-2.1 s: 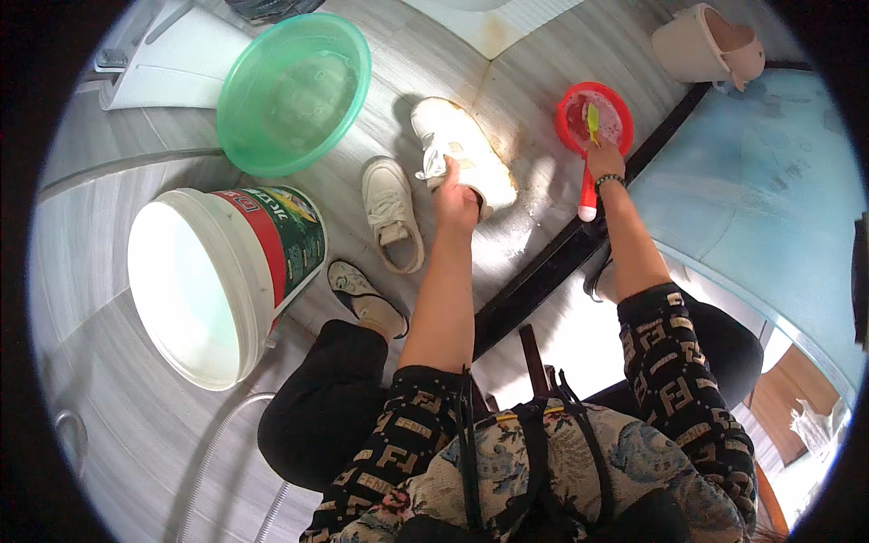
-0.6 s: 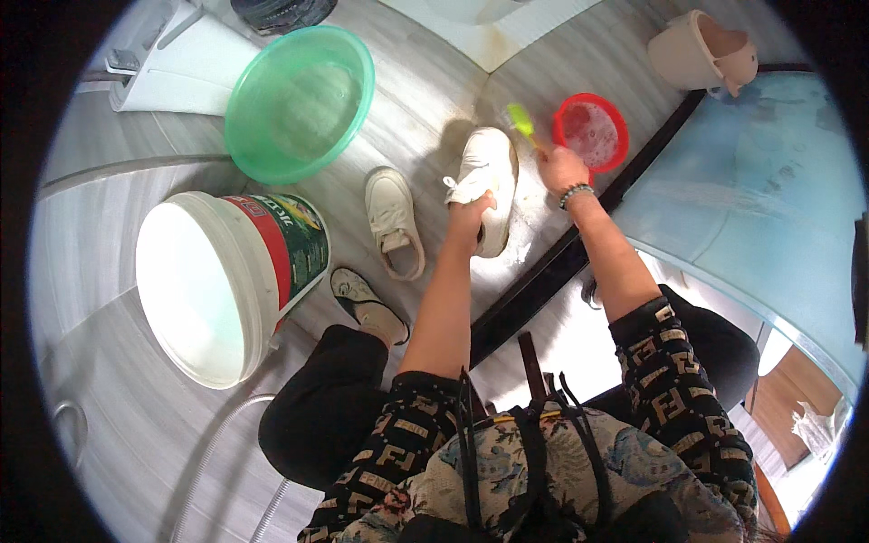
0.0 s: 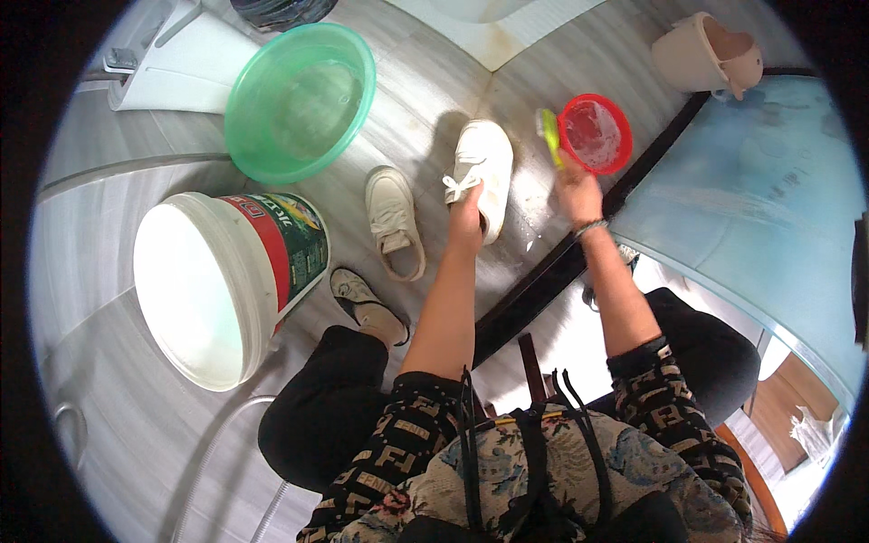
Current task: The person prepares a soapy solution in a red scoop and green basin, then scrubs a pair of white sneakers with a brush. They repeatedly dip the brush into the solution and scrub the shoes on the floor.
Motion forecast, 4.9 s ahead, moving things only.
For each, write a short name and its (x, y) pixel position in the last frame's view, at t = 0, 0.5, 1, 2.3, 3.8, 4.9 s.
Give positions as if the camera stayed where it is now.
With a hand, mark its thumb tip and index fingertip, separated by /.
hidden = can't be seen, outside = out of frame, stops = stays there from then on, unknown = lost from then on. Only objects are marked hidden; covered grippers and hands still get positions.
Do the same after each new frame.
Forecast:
white sneaker with beige stripes: (482, 176) (486, 181) (468, 163) (469, 166) (459, 182) (461, 178)
lime green scrub brush: (554, 145) (523, 148) (528, 206) (529, 197) (530, 205) (530, 185)
left hand: (478, 182)/(478, 172) (485, 183)/(486, 170) (449, 173)/(465, 160) (495, 174)/(479, 177) (500, 201)/(480, 196) (506, 192)/(496, 194)
right hand: (557, 171)/(559, 153) (531, 175)/(529, 158) (537, 225)/(535, 207) (533, 219)/(537, 202) (533, 229)/(530, 210) (534, 209)/(530, 192)

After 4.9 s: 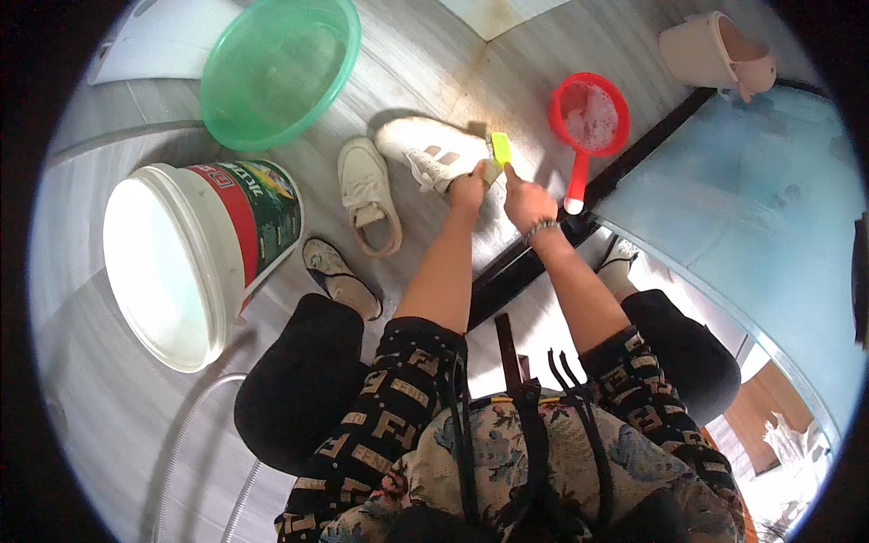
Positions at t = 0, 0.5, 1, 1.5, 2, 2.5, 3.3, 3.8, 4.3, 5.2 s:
lime green scrub brush: (506, 162) (499, 144) (506, 143) (504, 171) (584, 129) (499, 171) (504, 144) (498, 168) (579, 129) (510, 156)
left hand: (482, 168)/(471, 170) (462, 162)/(448, 169) (490, 163)/(473, 167) (475, 164)/(467, 178) (481, 161)/(475, 172) (478, 161)/(465, 168) (479, 161)/(473, 171) (473, 161)/(465, 171) (481, 156)/(476, 164) (471, 158)/(466, 166)
right hand: (510, 187)/(507, 169) (516, 179)/(497, 147) (513, 171)/(514, 139) (510, 194)/(510, 167) (576, 134)/(579, 128) (503, 197)/(502, 177) (509, 161)/(505, 145) (503, 189)/(497, 170) (575, 131)/(578, 128) (514, 168)/(509, 156)

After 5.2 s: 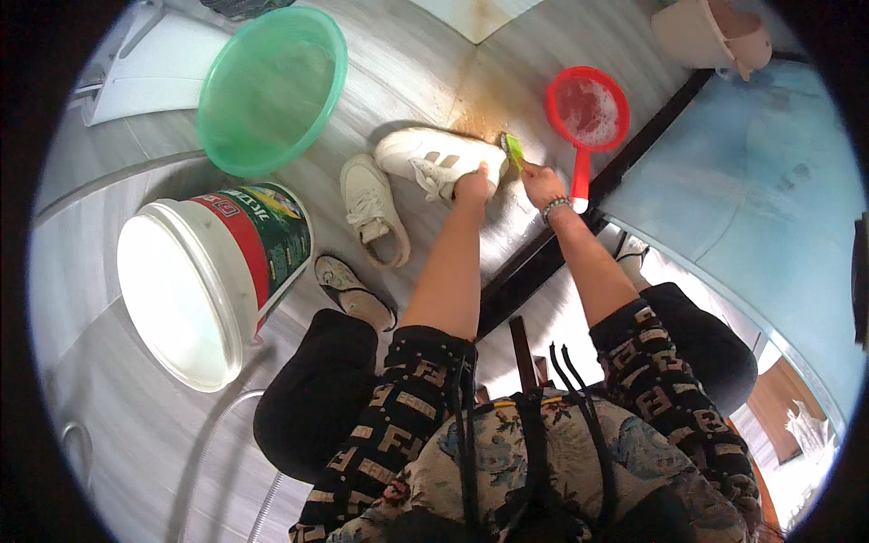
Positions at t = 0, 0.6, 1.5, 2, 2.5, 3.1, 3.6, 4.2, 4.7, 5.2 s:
lime green scrub brush: (519, 159) (522, 157) (491, 155) (527, 115) (556, 132) (476, 146) (511, 120) (534, 134) (519, 139) (481, 151)
left hand: (481, 163)/(477, 171) (498, 161)/(495, 175) (486, 171)/(485, 182) (486, 165)/(478, 170) (488, 169)/(476, 173) (497, 177)/(487, 167) (495, 167)/(483, 176) (488, 163)/(480, 170) (488, 158)/(474, 159) (484, 159)/(486, 161)
right hand: (523, 171)/(519, 159) (528, 172)/(523, 160) (508, 181)/(500, 163) (539, 143)/(539, 133) (561, 153)/(561, 138) (493, 171)/(484, 155) (525, 146)/(526, 136) (542, 159)/(540, 140) (531, 158)/(518, 144) (501, 178)/(491, 158)

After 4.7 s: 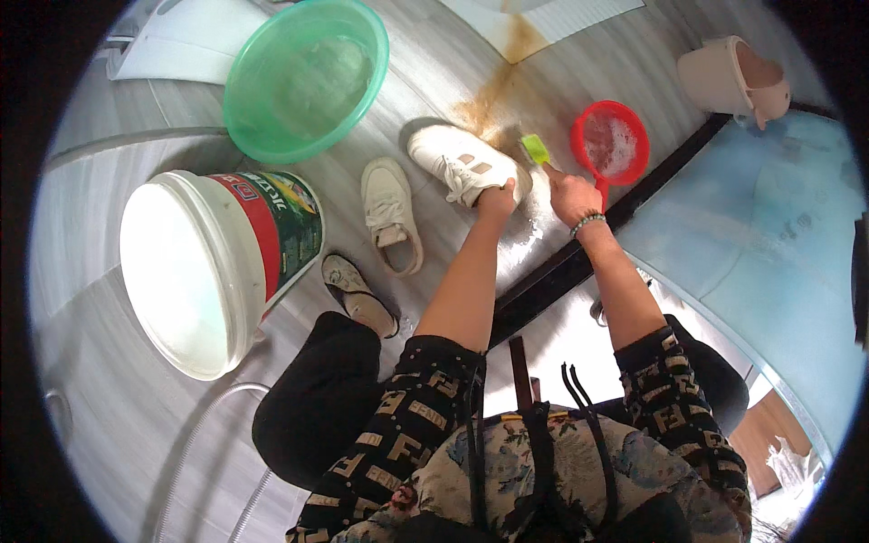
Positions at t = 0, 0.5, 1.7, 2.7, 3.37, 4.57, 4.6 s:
white sneaker with beige stripes: (468, 163) (459, 162) (471, 162) (464, 164) (453, 166) (494, 161) (499, 163)
lime green scrub brush: (545, 162) (505, 169) (605, 163) (554, 210) (526, 199) (539, 176) (546, 183)
left hand: (509, 176)/(494, 175) (506, 177)/(506, 178) (510, 168)/(509, 178) (492, 155)/(507, 162) (506, 170)/(505, 175) (492, 139)/(501, 139) (491, 140)/(501, 139)
right hand: (554, 182)/(543, 166) (521, 197)/(513, 176) (605, 169)/(605, 157) (554, 238)/(553, 212) (540, 229)/(540, 206) (550, 218)/(551, 186) (553, 224)/(553, 191)

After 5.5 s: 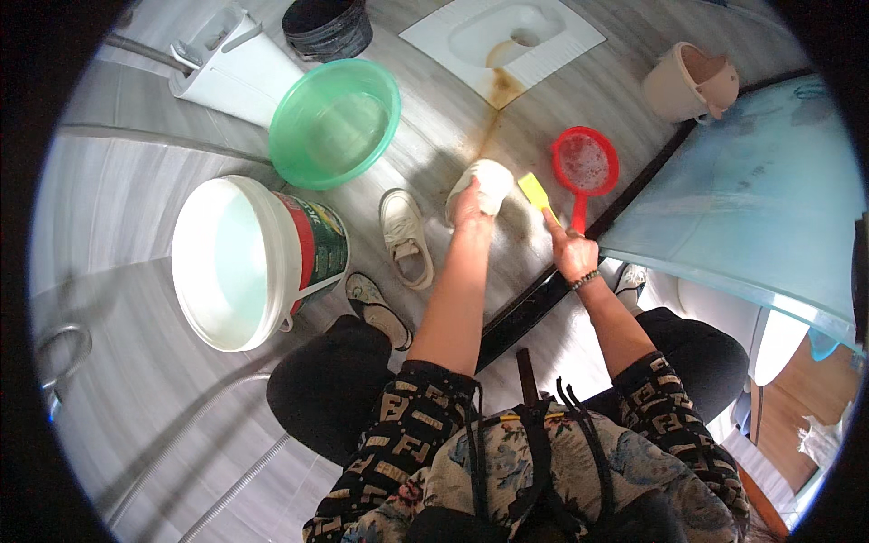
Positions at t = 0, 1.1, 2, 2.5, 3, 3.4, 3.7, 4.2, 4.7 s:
white sneaker with beige stripes: (482, 187) (473, 194) (463, 202) (479, 186) (482, 179) (465, 183) (465, 190) (460, 190) (475, 185)
lime green scrub brush: (543, 206) (530, 174) (550, 176) (558, 167) (527, 190) (506, 183) (513, 206) (503, 204) (582, 175)
left hand: (474, 172)/(480, 171) (463, 177)/(468, 177) (454, 191)/(453, 195) (472, 176)/(471, 178) (471, 168)/(474, 172) (441, 171)/(452, 173) (428, 169)/(441, 168) (427, 181)/(439, 179) (445, 179)/(453, 178)
right hand: (560, 238)/(547, 210) (531, 197)/(530, 176) (549, 198)/(552, 185) (557, 186)/(559, 170) (536, 222)/(530, 196) (518, 221)/(517, 192) (514, 227)/(512, 203) (511, 234)/(505, 209) (583, 181)/(584, 177)

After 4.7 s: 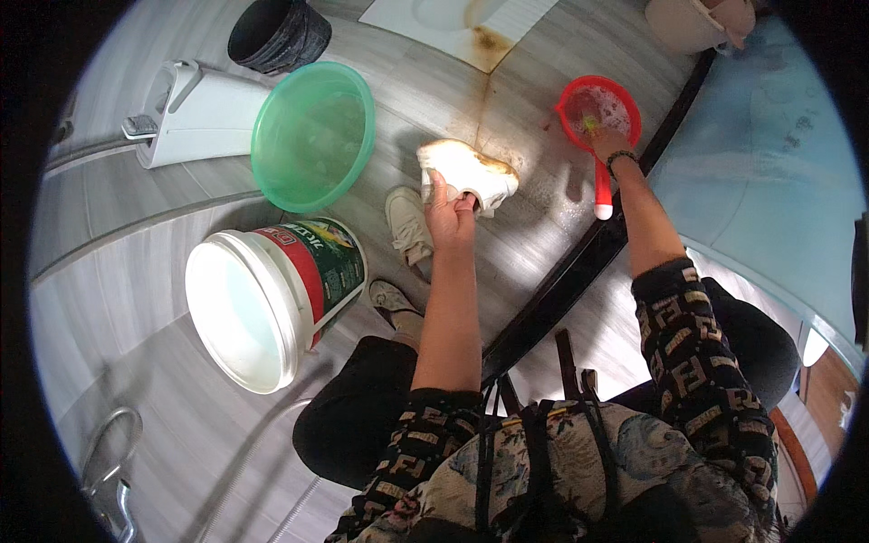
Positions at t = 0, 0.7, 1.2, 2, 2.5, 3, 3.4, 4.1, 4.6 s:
white sneaker with beige stripes: (468, 171) (448, 179) (458, 177) (445, 181) (444, 188) (443, 188) (449, 185) (443, 184) (455, 179)
lime green scrub brush: (592, 129) (498, 161) (508, 176) (500, 181) (520, 175) (554, 135) (521, 175) (475, 173) (497, 165)
left hand: (431, 175)/(443, 168) (430, 185)/(437, 181) (445, 183)/(448, 178) (426, 188)/(435, 182) (418, 198)/(434, 194) (414, 195)/(431, 191) (419, 192)/(440, 187) (426, 193)/(438, 190) (440, 185)/(447, 181)
right hand: (595, 136)/(595, 130) (513, 192)/(503, 166) (519, 207)/(511, 178) (517, 210)/(510, 187) (530, 201)/(527, 183) (557, 152)/(554, 142) (524, 194)/(520, 176) (493, 209)/(482, 184) (506, 191)/(501, 163)

